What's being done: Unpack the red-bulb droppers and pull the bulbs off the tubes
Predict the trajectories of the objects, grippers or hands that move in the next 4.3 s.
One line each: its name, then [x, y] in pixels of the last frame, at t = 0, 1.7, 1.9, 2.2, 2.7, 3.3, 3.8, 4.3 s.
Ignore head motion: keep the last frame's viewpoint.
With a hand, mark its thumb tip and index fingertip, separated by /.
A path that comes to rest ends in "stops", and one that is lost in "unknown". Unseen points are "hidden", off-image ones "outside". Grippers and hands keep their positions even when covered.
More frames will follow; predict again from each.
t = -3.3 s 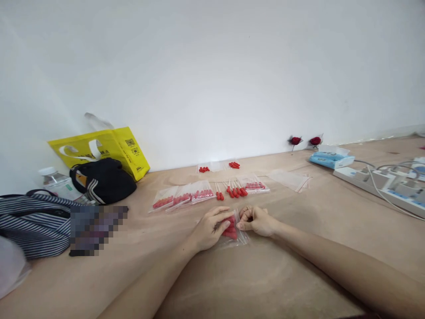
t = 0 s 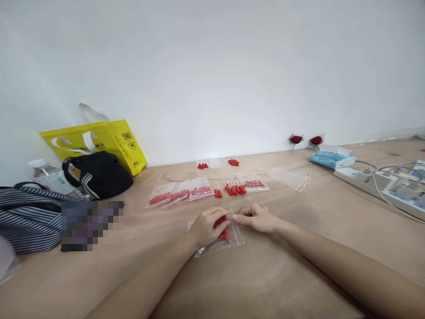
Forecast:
clear zip bag: [219, 235] [221, 236] [221, 236] [219, 235] [219, 232] [216, 228] [226, 225] [226, 220]
left hand: [228, 222]/[232, 215] [230, 217]/[231, 224] [225, 218]/[231, 224] [223, 217]/[229, 223] [229, 219]/[230, 223] [224, 213]/[230, 216] [220, 235]/[223, 211] [221, 230]/[223, 209]

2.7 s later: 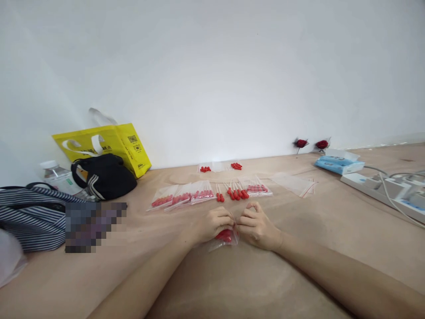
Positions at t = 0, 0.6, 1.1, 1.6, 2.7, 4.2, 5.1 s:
clear zip bag: [221, 237] [218, 233] [228, 230] stops
bunch of red-bulb droppers: hidden hidden [230, 219] [230, 217] [228, 219] [238, 216] [257, 180]
bunch of red-bulb droppers: hidden hidden [230, 231] [230, 228] [229, 230] [226, 220] [227, 223]
left hand: [231, 225]/[232, 228] [226, 217]/[232, 221] [222, 240]/[225, 215] [223, 236]/[225, 213] [222, 233]/[222, 215] [220, 229]/[223, 214] [220, 235]/[222, 216]
right hand: [239, 226]/[237, 233] [240, 226]/[242, 232] [240, 225]/[240, 226] [239, 236]/[238, 222] [237, 242]/[239, 226] [241, 226]/[239, 218] [259, 182]/[260, 179]

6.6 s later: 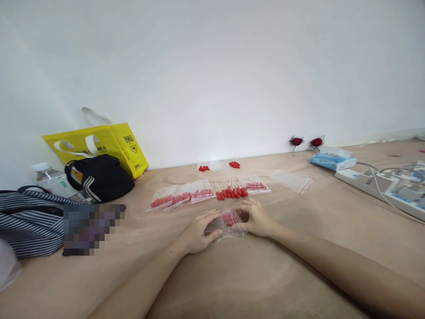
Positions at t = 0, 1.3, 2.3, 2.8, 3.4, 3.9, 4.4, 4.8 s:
clear zip bag: [226, 224] [229, 227] [230, 233] [232, 236] [232, 236] [232, 241] [287, 181] [291, 181]
bunch of red-bulb droppers: [228, 219] [246, 217] [258, 191] [221, 194] [218, 192] stops
left hand: [221, 233]/[224, 216] [222, 234]/[223, 217] [222, 249]/[226, 218] [221, 242]/[226, 220] [222, 245]/[226, 218] [223, 249]/[227, 219] [219, 234]/[221, 213] [219, 235]/[221, 217]
right hand: [232, 230]/[233, 214] [249, 225]/[247, 216] [259, 187]/[260, 187] [221, 190]/[219, 192] [227, 195]/[235, 199] [239, 228]/[244, 223] [299, 174]/[302, 171] [258, 183]/[268, 185]

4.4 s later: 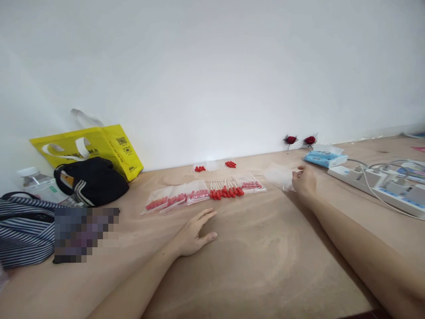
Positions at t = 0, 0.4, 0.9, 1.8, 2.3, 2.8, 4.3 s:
clear zip bag: [250, 183] [249, 182] [257, 181] [222, 233] [220, 234] stops
left hand: [216, 235]/[217, 213] [216, 235]/[218, 217] [216, 236]/[218, 216] [217, 234]/[217, 209] [225, 216]/[236, 212] [230, 214]/[234, 218] [225, 214]/[231, 219]
right hand: [293, 172]/[296, 169] [254, 182]/[263, 184] [259, 174]/[262, 178] [231, 217]/[234, 208] [236, 226]/[235, 207] [237, 220]/[233, 213] [237, 220]/[234, 221]

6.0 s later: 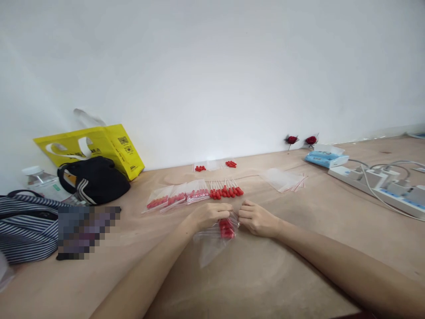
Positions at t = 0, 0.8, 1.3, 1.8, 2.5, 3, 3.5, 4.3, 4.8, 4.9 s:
clear zip bag: [218, 237] [227, 228] [228, 229] [228, 229] [235, 223] [235, 225] [235, 225] [234, 226] [231, 226] [231, 227]
bunch of red-bulb droppers: [224, 223] [228, 219] [228, 220] [230, 222] [253, 202] [256, 176] [246, 188] stops
bunch of red-bulb droppers: [226, 233] [231, 232] [231, 234] [230, 236] [236, 227] [235, 229] [236, 229] [235, 231] [239, 226] [239, 227]
left hand: [228, 214]/[228, 221] [220, 241]/[225, 214] [221, 237]/[225, 215] [220, 236]/[226, 216] [213, 233]/[222, 216] [212, 231]/[222, 218] [209, 231]/[223, 219] [220, 231]/[226, 221] stops
right hand: [238, 221]/[243, 227] [237, 223]/[233, 220] [237, 238]/[234, 220] [234, 233]/[234, 224] [259, 200]/[258, 200] [259, 181]/[256, 178] [247, 194]/[243, 193] [246, 236]/[239, 227] [242, 240]/[235, 230] [244, 238]/[240, 233]

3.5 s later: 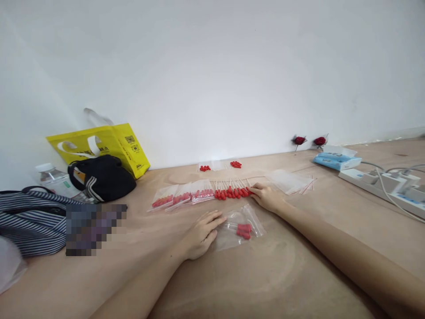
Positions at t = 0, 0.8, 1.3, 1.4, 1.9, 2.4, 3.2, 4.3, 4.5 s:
bunch of red-bulb droppers: [241, 230] [241, 233] [245, 227] [245, 229] [247, 216] [262, 204] [255, 185] [257, 189] [257, 189]
left hand: [214, 232]/[228, 219] [225, 232]/[231, 222] [225, 228]/[229, 219] [225, 228]/[229, 219] [222, 228]/[226, 218] [219, 229]/[222, 219] [218, 230]/[222, 220] [221, 233]/[227, 224] [220, 234]/[226, 223]
right hand: [253, 195]/[248, 194] [252, 238]/[244, 228] [248, 242]/[240, 232] [249, 240]/[246, 235] [249, 222]/[245, 218] [263, 204]/[262, 202] [250, 190]/[248, 190] [242, 218]/[249, 220] [250, 202]/[254, 204]

